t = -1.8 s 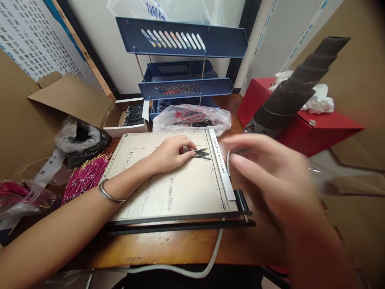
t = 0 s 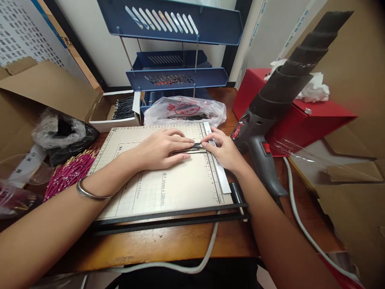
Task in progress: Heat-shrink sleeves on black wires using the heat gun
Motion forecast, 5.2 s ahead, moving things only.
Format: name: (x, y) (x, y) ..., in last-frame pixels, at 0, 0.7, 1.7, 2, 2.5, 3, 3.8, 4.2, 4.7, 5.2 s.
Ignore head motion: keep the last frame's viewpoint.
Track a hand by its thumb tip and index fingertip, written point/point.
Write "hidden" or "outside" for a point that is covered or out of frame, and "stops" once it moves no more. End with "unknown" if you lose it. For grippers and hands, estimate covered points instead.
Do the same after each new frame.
bundle of short black wires: (191, 149) (192, 149) (195, 148) (197, 148) (197, 146) (198, 145) (199, 148) stops
left hand: (190, 157)/(198, 148) (192, 158)/(199, 147) (195, 159)/(202, 150) (196, 159)/(204, 149) (197, 162)/(203, 153) (201, 162)/(208, 149) (199, 154)/(205, 146) (199, 152)/(202, 140) (201, 154)/(206, 143) (199, 155)/(206, 144)
right hand: (202, 143)/(201, 143) (205, 144)/(203, 131) (204, 140)/(204, 131) stops

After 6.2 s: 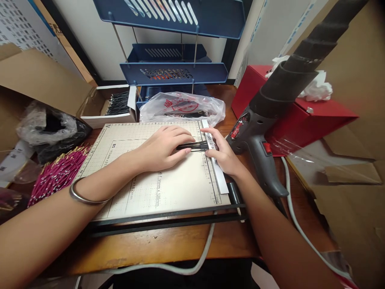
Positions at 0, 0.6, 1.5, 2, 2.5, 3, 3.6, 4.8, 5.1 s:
bundle of short black wires: (193, 146) (191, 147) (195, 146) (196, 146) (190, 146) stops
left hand: (191, 150)/(194, 146) (190, 152)/(195, 148) (184, 168)/(199, 148) (189, 173)/(200, 155) (185, 168)/(200, 155) (184, 152)/(183, 145) (183, 146)/(183, 146) (182, 147)/(178, 147) (181, 146)/(176, 147)
right hand: (206, 154)/(201, 132) (203, 144)/(200, 137) (203, 144)/(202, 143) (196, 144)/(200, 129) (168, 159)/(191, 136) (165, 168)/(189, 139) (164, 173)/(186, 139) (164, 175)/(187, 141) (165, 175)/(183, 142)

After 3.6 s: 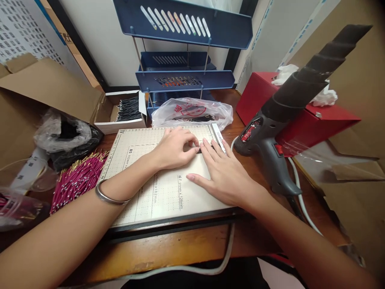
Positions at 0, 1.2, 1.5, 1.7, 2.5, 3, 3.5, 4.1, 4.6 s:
left hand: (197, 150)/(196, 150) (196, 152)/(191, 151) (196, 151)/(189, 151) (194, 149)/(190, 150) (192, 154)/(191, 151) (193, 153)/(192, 151) (189, 149)/(191, 149) (187, 150)/(194, 138) (187, 148)/(194, 137)

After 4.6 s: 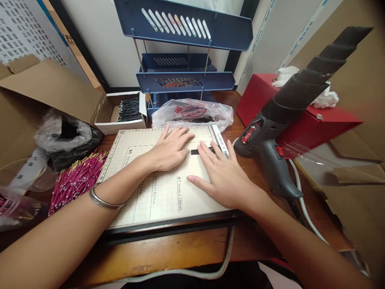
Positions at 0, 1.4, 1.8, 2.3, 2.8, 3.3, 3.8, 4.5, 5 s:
bundle of short black wires: hidden (201, 152) (200, 151) (201, 151) (212, 149) (213, 149) stops
left hand: (188, 148)/(194, 137) (190, 149)/(193, 131) (189, 152)/(195, 133) (189, 153)/(195, 134) (211, 164)/(211, 135) (221, 168)/(209, 145) (228, 175)/(210, 152) (231, 180)/(212, 149) (231, 182)/(212, 150)

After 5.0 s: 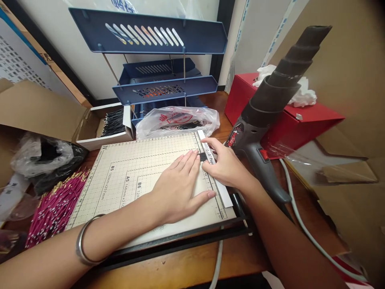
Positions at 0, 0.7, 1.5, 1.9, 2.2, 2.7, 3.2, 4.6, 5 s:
bundle of short black wires: (202, 157) (202, 157) (201, 156) (202, 155) (202, 156) (203, 158) (191, 159) stops
right hand: (206, 162)/(199, 142) (199, 158)/(200, 142) (209, 150)/(201, 148) (210, 149)/(204, 152) (207, 145)/(204, 138) (205, 144)/(203, 131) (200, 128)/(196, 127) (193, 142)/(195, 126) (192, 142)/(194, 126)

